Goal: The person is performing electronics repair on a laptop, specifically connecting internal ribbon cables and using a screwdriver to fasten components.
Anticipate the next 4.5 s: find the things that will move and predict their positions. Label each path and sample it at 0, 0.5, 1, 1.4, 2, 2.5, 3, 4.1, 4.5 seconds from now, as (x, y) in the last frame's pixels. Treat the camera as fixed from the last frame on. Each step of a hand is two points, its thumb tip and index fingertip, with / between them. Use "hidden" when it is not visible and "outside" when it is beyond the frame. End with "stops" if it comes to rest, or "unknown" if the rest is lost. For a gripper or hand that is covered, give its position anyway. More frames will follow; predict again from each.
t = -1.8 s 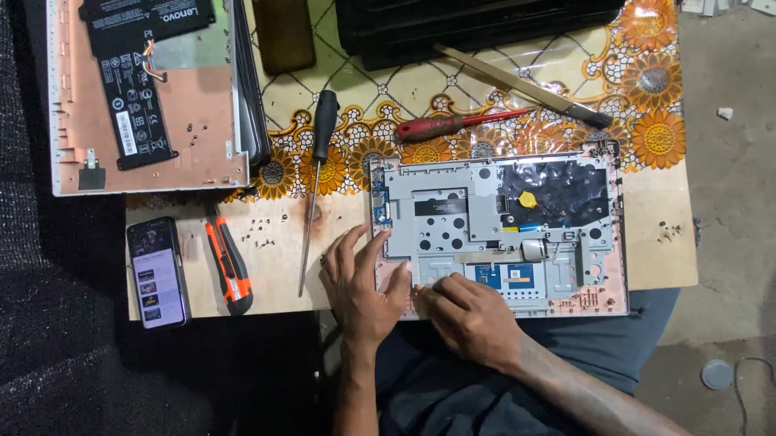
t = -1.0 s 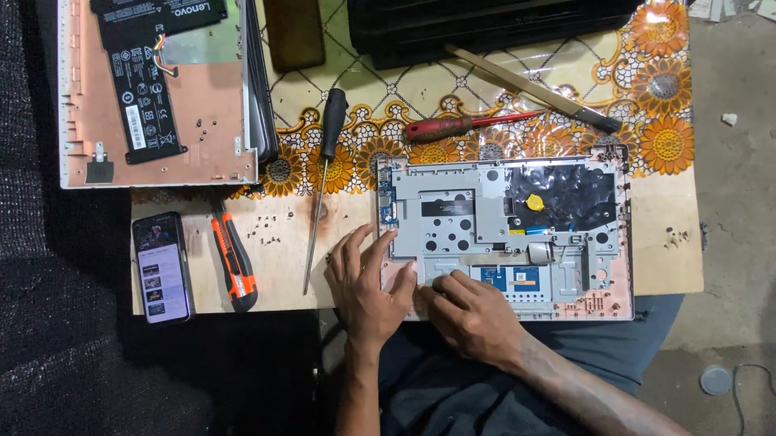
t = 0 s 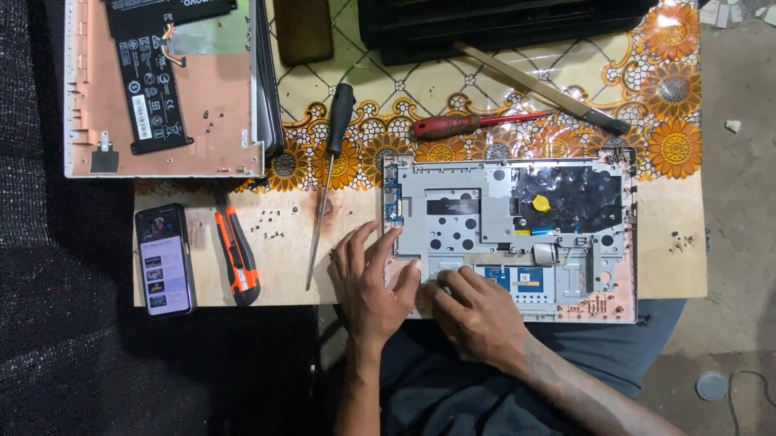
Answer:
left hand: (414, 261)/(401, 230) (414, 261)/(401, 230) (417, 259)/(402, 230) (416, 259)/(401, 230) (328, 243)/(327, 229) (331, 234)/(331, 216) (353, 215)/(355, 209) (563, 283)/(556, 288) (602, 286)/(596, 287)
right hand: (438, 310)/(433, 289) (448, 308)/(450, 299) (434, 304)/(426, 279) (445, 334)/(440, 292) (644, 271)/(647, 264) (651, 270)/(653, 268) (660, 281)/(670, 272) (627, 287)/(632, 275) (619, 295)/(619, 276)

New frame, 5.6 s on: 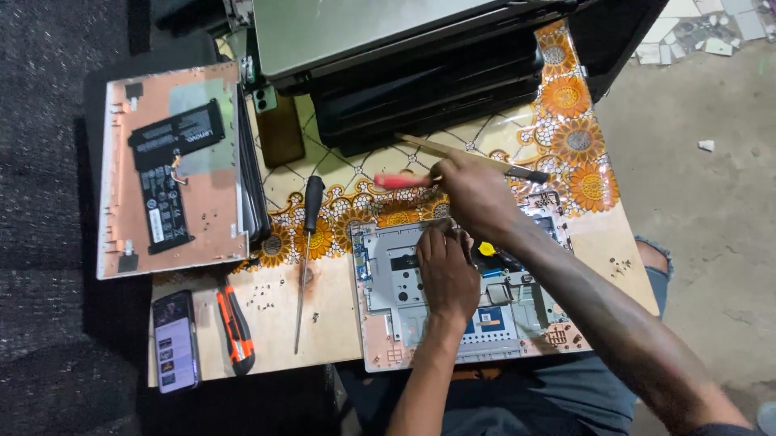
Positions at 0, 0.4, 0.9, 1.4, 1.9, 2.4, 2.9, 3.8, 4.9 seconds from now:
red screwdriver with worn brown grip: (427, 180) (637, 250) (623, 286) (615, 284) (617, 282) (528, 195) (489, 184) (486, 187) (545, 207)
left hand: (467, 242)/(464, 236) (467, 237)/(467, 239) (539, 287)/(532, 286) (535, 285)/(530, 287) (532, 286)/(530, 286) (523, 279)/(528, 278) (524, 292)/(526, 288) (523, 290)/(522, 286) (508, 278)/(514, 282)
right hand: (439, 186)/(439, 178) (601, 260)/(635, 225) (590, 281)/(629, 262) (583, 282)/(616, 261) (584, 279)/(620, 256) (507, 204)/(524, 189) (475, 192)/(491, 179) (472, 196)/(489, 171) (528, 216)/(544, 189)

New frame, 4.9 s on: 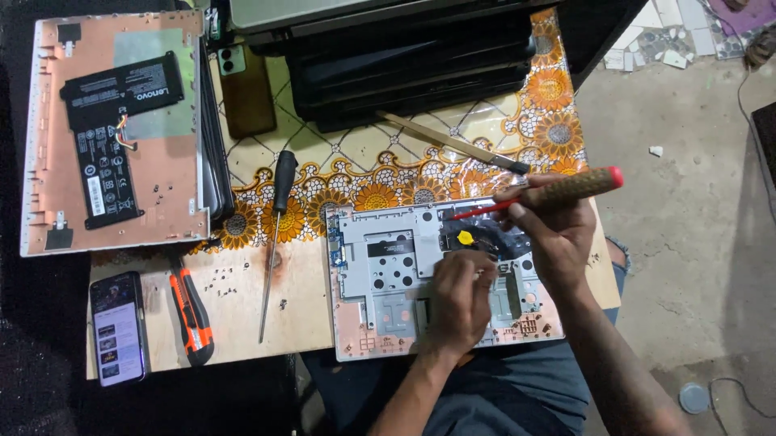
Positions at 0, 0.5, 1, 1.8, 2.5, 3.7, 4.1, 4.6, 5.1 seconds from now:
red screwdriver with worn brown grip: (533, 197) (565, 249) (595, 288) (582, 304) (592, 291) (613, 271) (601, 268) (593, 264) (568, 254)
tiny screw: hidden hidden (475, 271) (470, 275) (473, 278) (527, 258) (521, 256) (521, 254) hidden
left hand: (489, 268)/(494, 272) (461, 262)/(462, 262) (465, 274)/(469, 270) (466, 276)/(470, 274) (469, 279)/(471, 276) (474, 277)/(474, 272) stops
right hand: (515, 206)/(533, 179) (538, 263)/(561, 235) (565, 288)/(597, 272) (544, 305)/(581, 285) (545, 289)/(721, 297) (579, 269)/(698, 266) (573, 268)/(677, 261) (569, 267)/(662, 257) (599, 277)/(597, 247)

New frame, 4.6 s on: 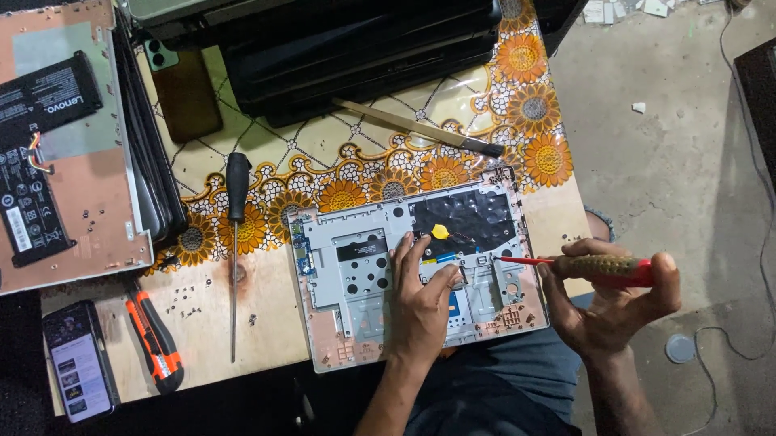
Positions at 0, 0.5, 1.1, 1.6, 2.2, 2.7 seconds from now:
red screwdriver with worn brown grip: (572, 265) (543, 260) (541, 256) (551, 262) (545, 265) (545, 262)
right hand: (548, 265)/(647, 260) (579, 284)/(575, 252) (572, 272)/(568, 250) (598, 284)/(592, 266) (550, 270)/(583, 281) (551, 280)/(580, 268)

